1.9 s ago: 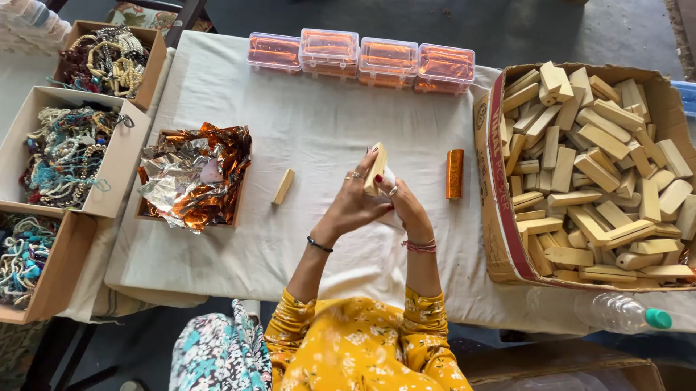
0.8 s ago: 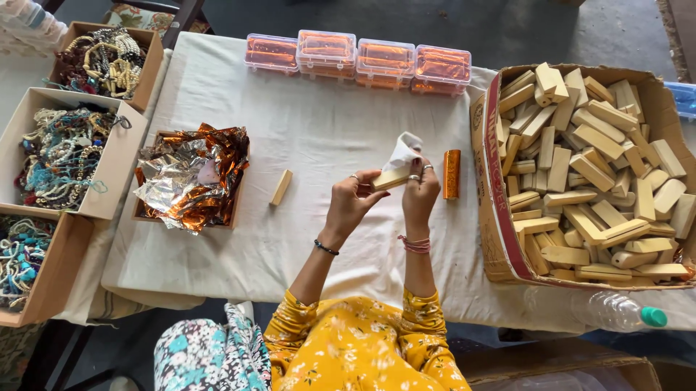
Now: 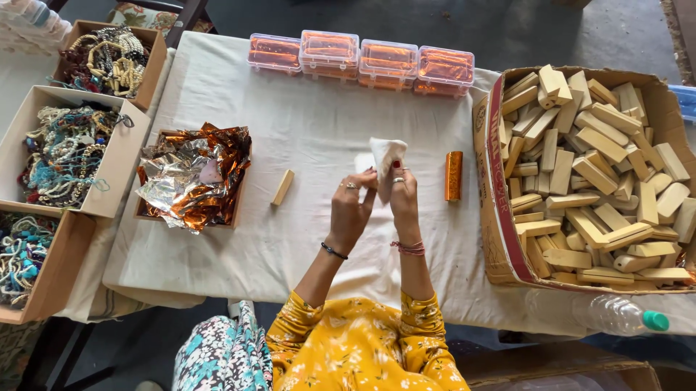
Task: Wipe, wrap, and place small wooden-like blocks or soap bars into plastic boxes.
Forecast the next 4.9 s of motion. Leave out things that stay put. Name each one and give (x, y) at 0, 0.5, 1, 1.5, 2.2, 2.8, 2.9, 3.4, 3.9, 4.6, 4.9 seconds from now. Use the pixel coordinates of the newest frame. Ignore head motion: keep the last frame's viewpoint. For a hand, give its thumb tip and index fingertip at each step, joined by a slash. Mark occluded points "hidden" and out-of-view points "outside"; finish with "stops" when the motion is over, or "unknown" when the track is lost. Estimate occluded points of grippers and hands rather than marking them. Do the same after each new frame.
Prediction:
pale wooden block: (385, 182) (385, 183) (385, 183) (394, 185) (373, 154) (410, 163) (405, 170) stops
pale wooden block: (283, 187) (283, 187) (283, 187) (283, 187) (283, 187) (284, 188) (290, 186) (369, 172) (362, 174) (368, 163) (379, 201)
white wiping cloth: (384, 157) (375, 161) (401, 164) (411, 170) (366, 175) (421, 187) (425, 179) (373, 181) (363, 191) (349, 188) (396, 167)
left hand: (374, 186)/(372, 177) (374, 190)/(370, 185) (391, 194)/(389, 183) (394, 199)/(381, 189) (362, 190)/(354, 192) (285, 203)/(276, 193) (290, 199)/(282, 192) (356, 185)/(362, 180) (352, 179)/(359, 161) (329, 159)/(367, 149) (358, 180)/(381, 175)
right hand: (398, 163)/(383, 169) (392, 165)/(380, 160) (421, 164)/(404, 155) (436, 165)/(420, 157) (384, 174)/(377, 180) (431, 183)/(425, 189) (431, 177)/(425, 185) (387, 184)/(382, 186) (371, 184)/(371, 167) (350, 184)/(354, 157) (398, 162)/(418, 138)

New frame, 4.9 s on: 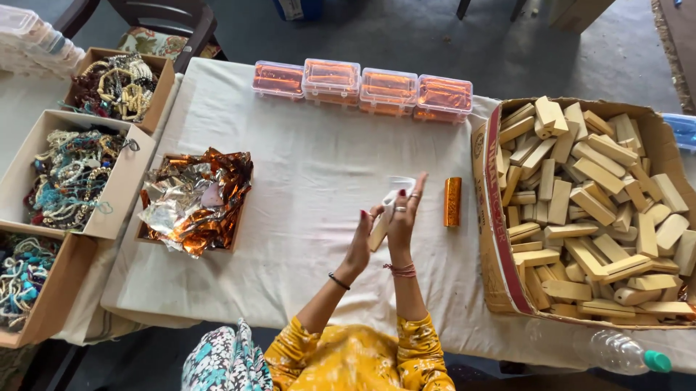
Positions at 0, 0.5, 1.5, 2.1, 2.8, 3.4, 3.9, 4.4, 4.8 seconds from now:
pale wooden block: (380, 228) hidden hidden hidden (370, 213) (399, 227) (397, 226) (404, 225) (396, 230)
white wiping cloth: (396, 194) (394, 188) (394, 192) (374, 187) (382, 202) (405, 230) (412, 218) (419, 213) (411, 217)
left hand: (358, 206)/(382, 200) (393, 220)/(395, 194) (410, 223)/(397, 183) (388, 193)/(374, 168) (352, 185)/(357, 185) (383, 228)/(379, 225) (392, 238)/(379, 210) (399, 235)/(385, 207) (394, 236)/(373, 196)
right hand: (398, 190)/(418, 166) (403, 193)/(392, 183) (410, 197)/(391, 185) (378, 201)/(367, 187) (400, 193)/(388, 187) (425, 209)/(412, 210) (429, 204)/(421, 199) (436, 195)/(421, 199) (428, 198)/(414, 196)

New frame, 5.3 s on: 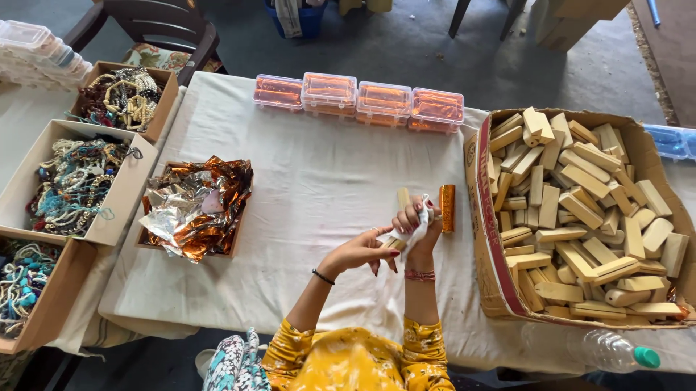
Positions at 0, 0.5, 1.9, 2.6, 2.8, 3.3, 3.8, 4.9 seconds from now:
pale wooden block: (399, 241) hidden (384, 215) (360, 191) (356, 183) (361, 187) (340, 209) hidden
white wiping cloth: (414, 226) (398, 220) (377, 198) (374, 220) (367, 224) (367, 229) (385, 199) (385, 200)
left hand: (394, 253)/(397, 228) (388, 250)/(375, 216) (395, 254)/(370, 181) (387, 217)/(362, 171) (370, 189)/(351, 161) (362, 181)/(357, 163) (311, 190)/(339, 189) (379, 208)/(376, 180)
right hand: (433, 206)/(420, 211) (412, 200)/(407, 205) (396, 201)/(390, 185) (389, 202)/(378, 200) (387, 202)/(371, 204) (372, 208)/(363, 202) (395, 207)/(414, 188) (394, 204)/(385, 194)

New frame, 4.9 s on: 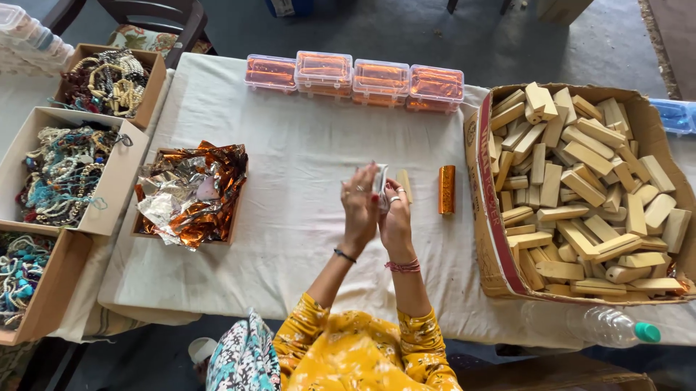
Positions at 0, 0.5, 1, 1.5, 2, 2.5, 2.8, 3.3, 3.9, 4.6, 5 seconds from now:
pale wooden block: hidden hidden hidden (371, 176) (367, 181) (374, 231) (374, 232) (372, 233) (374, 233) (393, 209) (353, 178)
white wiping cloth: (382, 185) (381, 185) (364, 178) (379, 175) (375, 176) (376, 234) (378, 230) (376, 230) (374, 235) (387, 231) (399, 191)
left hand: (377, 193)/(372, 164) (386, 208)/(365, 172) (372, 187)/(351, 159) (389, 190)/(364, 150) (381, 195)/(360, 162) (344, 271)/(334, 246) (343, 269)/(334, 245) (343, 270)/(333, 245) (344, 269)/(335, 245) (401, 235)/(386, 176) (327, 176)/(359, 169)
right hand: (391, 188)/(382, 179) (383, 189)/(384, 171) (375, 194)/(373, 180) (377, 198)/(370, 189) (371, 201)/(363, 192) (380, 229)/(372, 230) (377, 229)/(373, 230) (376, 230)/(370, 232) (381, 224)/(372, 234) (398, 207)/(383, 202) (422, 192)/(411, 185)

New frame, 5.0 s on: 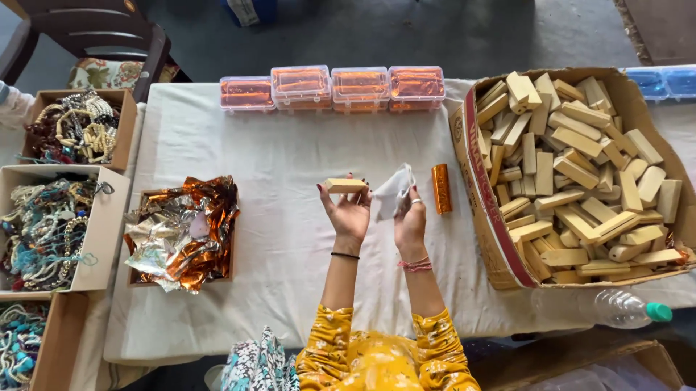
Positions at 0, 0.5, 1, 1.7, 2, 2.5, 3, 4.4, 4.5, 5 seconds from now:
pale wooden block: (346, 186) (338, 201) (348, 197) (350, 203) (345, 204) (337, 204) (341, 204) stops
white wiping cloth: (393, 191) (387, 192) (358, 206) (358, 205) (345, 201) (343, 207) (347, 213) (354, 210) stops
left hand: (319, 188)/(350, 175) (314, 199)/(341, 194) (334, 198)/(360, 187) (333, 199)/(359, 192) (340, 198)/(356, 191) (322, 199)/(352, 191) (324, 198)/(358, 193) (323, 192)/(353, 192) stops
right hand: (416, 190)/(404, 184) (405, 190)/(399, 183) (370, 199)/(363, 186) (369, 208)/(361, 190) (356, 202)/(354, 187) (349, 207)/(343, 193) (356, 211)/(351, 197) (358, 207)/(355, 192) (357, 207)/(355, 192) (362, 207)/(353, 194)

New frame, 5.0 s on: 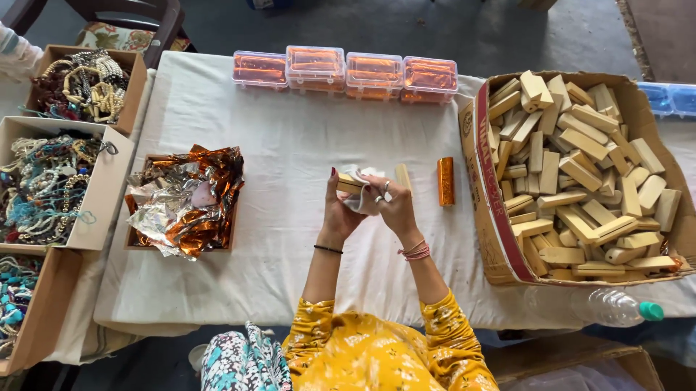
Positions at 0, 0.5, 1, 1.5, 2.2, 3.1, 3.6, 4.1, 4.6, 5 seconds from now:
pale wooden block: (350, 184) (356, 189) (362, 194) (361, 197) (359, 188) (361, 189) (366, 184) (362, 192) (363, 182) (365, 192)
white wiping cloth: (363, 191) (348, 183) (349, 197) (349, 207) (355, 184) (352, 171) (363, 172) (353, 186) (367, 199) (350, 187)
left hand: (330, 172)/(366, 175) (340, 176)/(362, 176) (358, 182)/(372, 187) (354, 188)/(366, 191) (343, 174)/(364, 177) (352, 178)/(352, 172) (356, 172)/(373, 180) (353, 183)/(369, 191) (351, 180)/(374, 181) (358, 184)/(367, 182)
right hand: (371, 191)/(363, 177) (360, 200)/(352, 180) (363, 201)/(364, 179) (359, 205)/(358, 185) (362, 196)/(360, 176) (359, 197)/(363, 178) (372, 197)/(372, 175) (367, 201)/(364, 175) (372, 199)/(371, 175) (360, 202)/(366, 179)

